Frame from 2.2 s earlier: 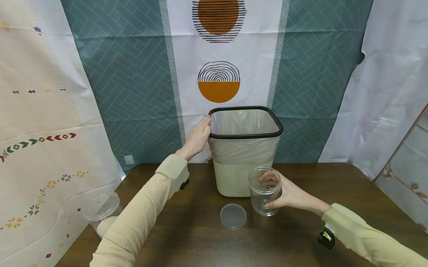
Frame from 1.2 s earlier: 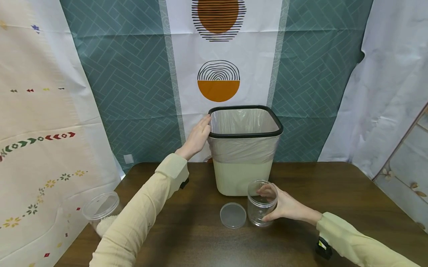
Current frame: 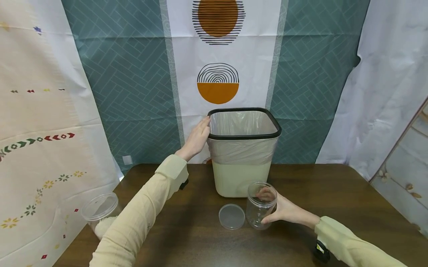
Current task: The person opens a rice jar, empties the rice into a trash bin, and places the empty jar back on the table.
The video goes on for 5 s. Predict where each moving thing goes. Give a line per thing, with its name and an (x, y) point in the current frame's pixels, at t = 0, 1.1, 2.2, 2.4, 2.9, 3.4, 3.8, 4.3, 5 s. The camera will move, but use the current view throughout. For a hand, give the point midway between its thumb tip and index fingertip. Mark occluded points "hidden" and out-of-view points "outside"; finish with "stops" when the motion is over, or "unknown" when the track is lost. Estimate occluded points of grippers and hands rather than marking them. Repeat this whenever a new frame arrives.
left hand: (207, 122) (201, 123) (166, 161) (156, 163) (128, 174) (99, 183) (91, 193) (90, 203) (106, 210)

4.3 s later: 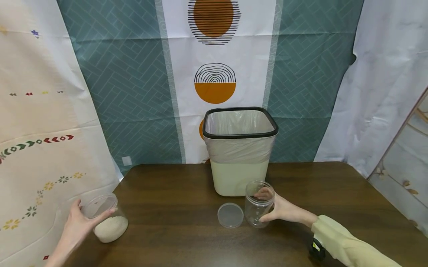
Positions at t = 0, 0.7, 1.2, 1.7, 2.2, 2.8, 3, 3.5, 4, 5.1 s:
clear plastic jar with rice: (106, 218) (106, 218) (107, 218) (115, 210) (123, 201) (135, 198) (140, 196) (158, 191) (177, 186) (213, 178)
clear round lid of the rice jar: (99, 205) (99, 207) (100, 206) (110, 196) (120, 187) (135, 183) (142, 181) (163, 174) (184, 171) (222, 165)
left hand: (90, 203) (106, 210) (105, 212) unknown
right hand: (258, 205) (258, 205) (258, 204) (258, 205) (259, 204) (267, 192) (268, 185) (267, 176) unknown

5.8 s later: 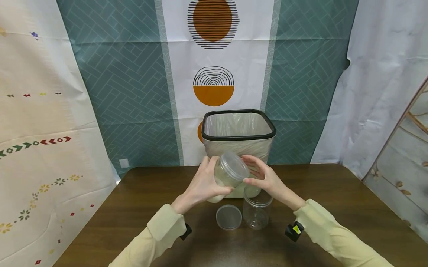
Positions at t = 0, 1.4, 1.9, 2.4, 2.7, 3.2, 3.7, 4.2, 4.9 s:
clear round lid of the rice jar: (235, 165) (242, 162) (243, 161) (243, 161) (244, 164) (244, 165) (236, 157) stops
left hand: (225, 175) (233, 172) (234, 170) (235, 173) (235, 174) (235, 173) (228, 168) stops
right hand: (242, 167) (241, 163) (240, 161) (241, 161) (241, 163) (241, 165) (244, 159) (242, 159) (241, 157)

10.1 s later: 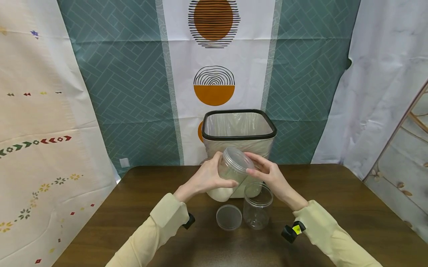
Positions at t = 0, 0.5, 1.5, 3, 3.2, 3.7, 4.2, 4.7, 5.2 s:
clear plastic jar with rice: (229, 174) (229, 176) (231, 180) (231, 175) (232, 176) (232, 176) (228, 176) (224, 173) (217, 166)
clear round lid of the rice jar: (239, 160) (239, 161) (241, 164) (240, 160) (242, 161) (243, 161) (251, 156) (261, 158) (276, 162)
left hand: (229, 171) (229, 172) (232, 175) (231, 173) (232, 174) (232, 175) (229, 173) (225, 169) (218, 161)
right hand: (244, 162) (241, 161) (238, 163) (241, 162) (240, 162) (239, 160) (247, 155) (257, 157) (272, 160)

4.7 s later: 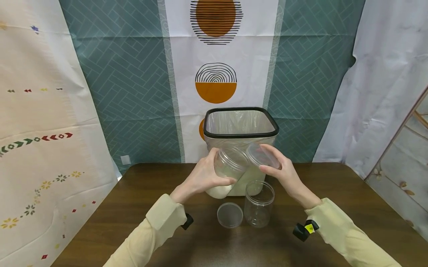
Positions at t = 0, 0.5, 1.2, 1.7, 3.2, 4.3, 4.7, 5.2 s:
clear plastic jar with rice: (226, 172) (219, 164) (208, 161) (203, 154) (195, 140) (192, 138) (191, 137) (189, 135)
clear round lid of the rice jar: (263, 156) (279, 160) (292, 170) (292, 181) (284, 210) (286, 214) stops
left hand: (226, 167) (220, 159) (208, 156) (202, 149) (194, 135) (190, 133) (189, 130) (188, 128)
right hand: (259, 155) (274, 159) (289, 169) (289, 180) (282, 210) (281, 205) (283, 192) (284, 168)

